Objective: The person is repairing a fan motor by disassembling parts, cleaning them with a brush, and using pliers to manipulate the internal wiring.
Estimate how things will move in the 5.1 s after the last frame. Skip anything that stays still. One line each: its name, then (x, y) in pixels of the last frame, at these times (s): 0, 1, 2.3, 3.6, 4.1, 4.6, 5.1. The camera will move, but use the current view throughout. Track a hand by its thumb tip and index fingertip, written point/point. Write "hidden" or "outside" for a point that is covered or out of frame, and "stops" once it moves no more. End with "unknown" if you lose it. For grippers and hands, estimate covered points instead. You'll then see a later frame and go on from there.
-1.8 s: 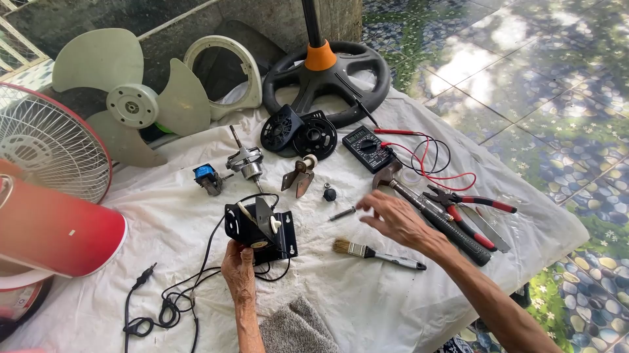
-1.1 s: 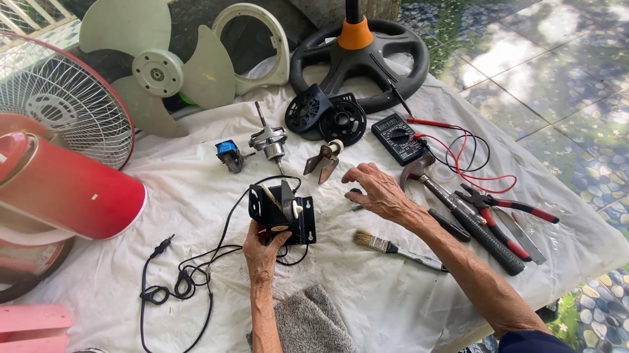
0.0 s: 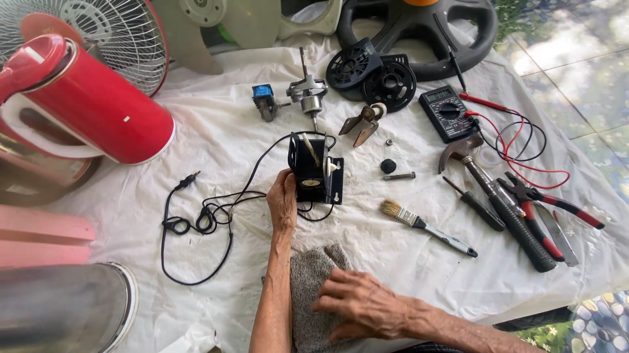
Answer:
grey towel: (316, 294) (284, 312) (302, 277) stops
left hand: (291, 174)/(299, 174) (286, 158)/(289, 160) (305, 175)/(300, 143) (311, 179)/(307, 144) (305, 179)/(312, 149) (302, 178)/(300, 148) (295, 183)/(293, 151)
right hand: (325, 344)/(316, 311) outside (336, 174)/(334, 167) (334, 182)/(331, 151) (337, 180)/(338, 151) (338, 180)/(336, 155) (333, 179)/(332, 153)

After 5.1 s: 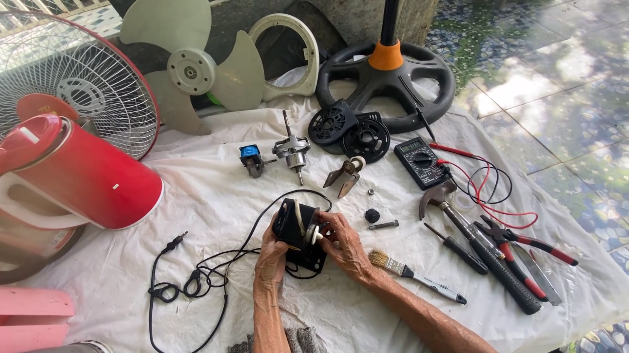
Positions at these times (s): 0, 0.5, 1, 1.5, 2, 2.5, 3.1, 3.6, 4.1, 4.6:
black metal fan mounting bracket: (299, 231) (298, 232) (297, 226) (297, 223) (295, 221) (295, 222) stops
left hand: (283, 242)/(280, 208) (303, 231)/(288, 210) (285, 229)/(281, 206) (282, 230)/(286, 212) (316, 228)/(277, 219) (313, 228)/(276, 213) (312, 227)/(272, 215) (305, 228)/(267, 223) (306, 225)/(269, 216) (305, 226)/(270, 222)
right hand: (320, 236)/(316, 211) (319, 231)/(320, 210) (321, 230)/(323, 211) (321, 229)/(322, 207) (328, 231)/(321, 212) (330, 233)/(324, 214) (394, 250)/(388, 239) (541, 286)/(550, 285) (546, 283)/(547, 280) (547, 289)/(546, 278)

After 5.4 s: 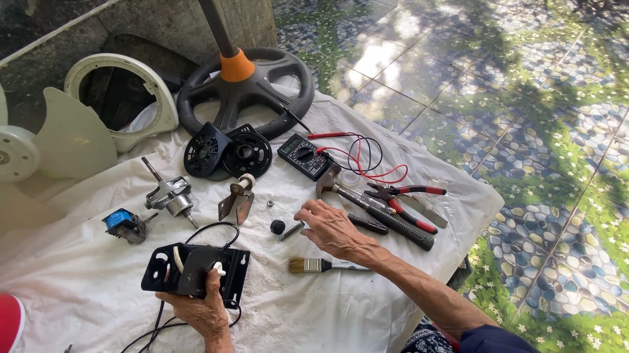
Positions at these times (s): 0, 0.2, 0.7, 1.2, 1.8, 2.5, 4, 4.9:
long steel bolt: (291, 231) (289, 233) (274, 250) stops
right hand: (303, 232)/(298, 220) (299, 233)/(298, 225) (284, 243)/(284, 241) (286, 201)/(281, 202) (290, 220)/(263, 212) (279, 210)/(275, 210) stops

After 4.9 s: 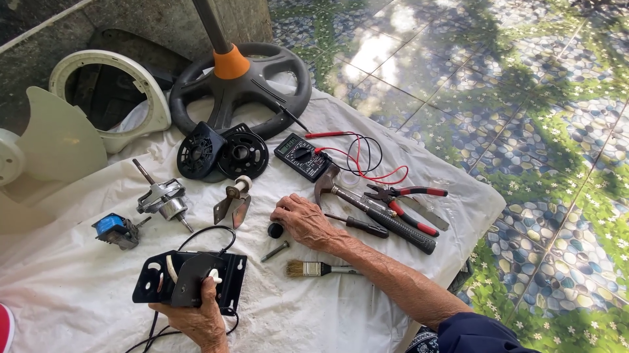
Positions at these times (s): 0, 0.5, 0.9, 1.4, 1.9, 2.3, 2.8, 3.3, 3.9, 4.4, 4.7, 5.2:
round black knob: (275, 230) (275, 230) (275, 230) (275, 230) (275, 230) (272, 232) (288, 204) (282, 213) stops
left hand: (208, 275)/(162, 288) (207, 276)/(161, 286) (207, 275)/(164, 287) (206, 276)/(164, 286) (209, 276)/(167, 283) (218, 273)/(165, 281) (221, 272)/(166, 279) (222, 273)/(163, 281) (218, 277)/(163, 276) (219, 272)/(174, 275) (206, 290)/(153, 292) (194, 289)/(155, 293)
right hand: (276, 218)/(274, 219) (277, 218)/(274, 218) (276, 219)/(273, 219) (276, 219)/(273, 218) (275, 210)/(278, 210) (269, 228)/(269, 222) (290, 214)/(279, 200) (281, 222)/(276, 216) (268, 261)/(270, 248) (271, 252)/(273, 245) (272, 251)/(273, 246) (269, 244)/(259, 199)

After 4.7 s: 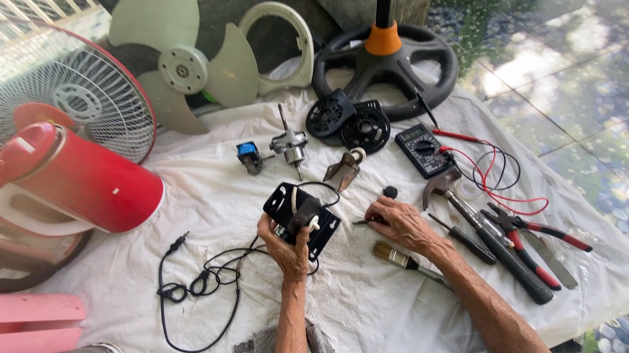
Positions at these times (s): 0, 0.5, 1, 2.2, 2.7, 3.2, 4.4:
long steel bolt: (365, 222) (367, 220) (367, 220) (316, 222) (311, 220) (294, 219) (353, 216)
left hand: (308, 230)/(267, 213) (298, 224)/(269, 214) (298, 222)/(271, 213) (310, 222)/(276, 215) stops
right hand: (369, 223)/(371, 219) (369, 216)/(374, 173) (408, 181)/(406, 170) (322, 228)/(322, 222) (320, 226)/(316, 220) (310, 229)/(305, 218) (364, 221)/(355, 210)

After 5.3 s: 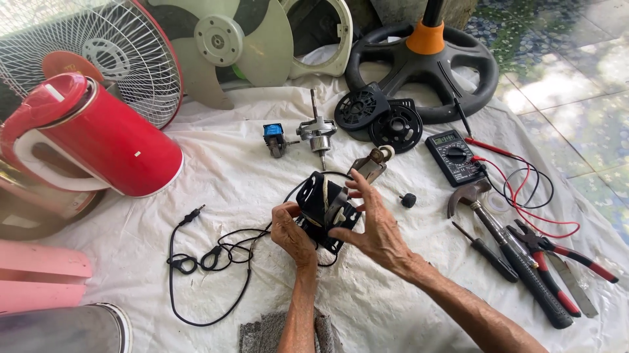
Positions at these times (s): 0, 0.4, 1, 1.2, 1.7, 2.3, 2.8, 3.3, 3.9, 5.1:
left hand: (276, 208)/(298, 207) (267, 208)/(302, 211) (262, 205)/(283, 204) (270, 202)/(289, 203) (279, 198)/(296, 201) (286, 195)/(301, 201) (289, 196)/(302, 203) (287, 199)/(299, 210) (290, 195)/(302, 203) (291, 194)/(302, 204)
right hand: (326, 232)/(355, 171) (319, 229)/(336, 178) (329, 237)/(310, 184) (327, 237)/(306, 185) (373, 211)/(368, 192) (381, 222)/(382, 216) (410, 198)/(409, 192) (406, 211)/(406, 193) (406, 211)/(405, 192) (389, 223)/(390, 216)

